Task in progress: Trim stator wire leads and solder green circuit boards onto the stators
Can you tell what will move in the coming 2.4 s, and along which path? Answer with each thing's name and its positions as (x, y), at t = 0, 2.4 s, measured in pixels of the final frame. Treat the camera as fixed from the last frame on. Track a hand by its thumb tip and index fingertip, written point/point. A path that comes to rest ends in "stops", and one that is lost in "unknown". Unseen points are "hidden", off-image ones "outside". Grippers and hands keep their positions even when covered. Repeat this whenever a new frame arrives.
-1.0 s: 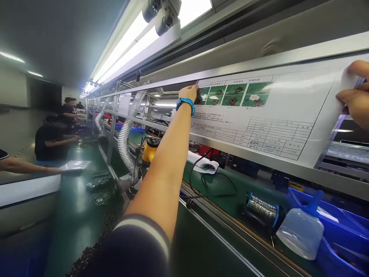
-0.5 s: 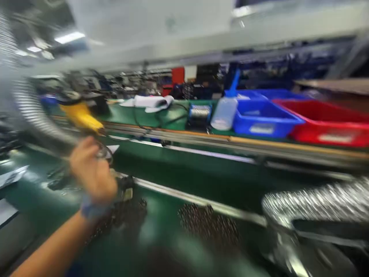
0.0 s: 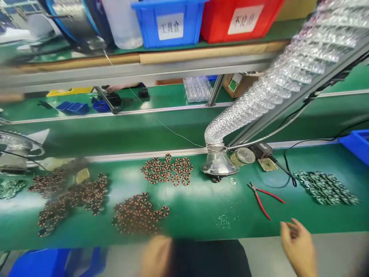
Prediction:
left hand: (166, 246)/(170, 241) (200, 197)/(198, 188)
right hand: (273, 217)/(277, 212) (232, 231)/(228, 213)

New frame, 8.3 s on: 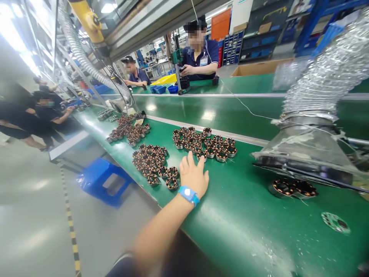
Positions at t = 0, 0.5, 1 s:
copper-wound ring stator: hidden (219, 175) (242, 220)
left hand: (204, 173)/(203, 160) (212, 190)/(214, 179) (251, 228)/(242, 205)

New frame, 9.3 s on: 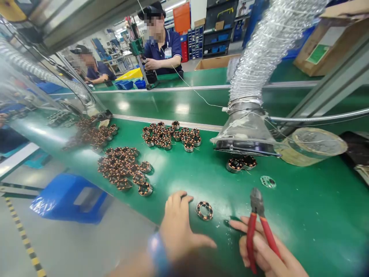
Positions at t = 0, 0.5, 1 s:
copper-wound ring stator: (204, 210) (207, 215) (209, 220)
left hand: (217, 246)/(193, 199) (213, 231)/(209, 203) (212, 234)/(203, 206)

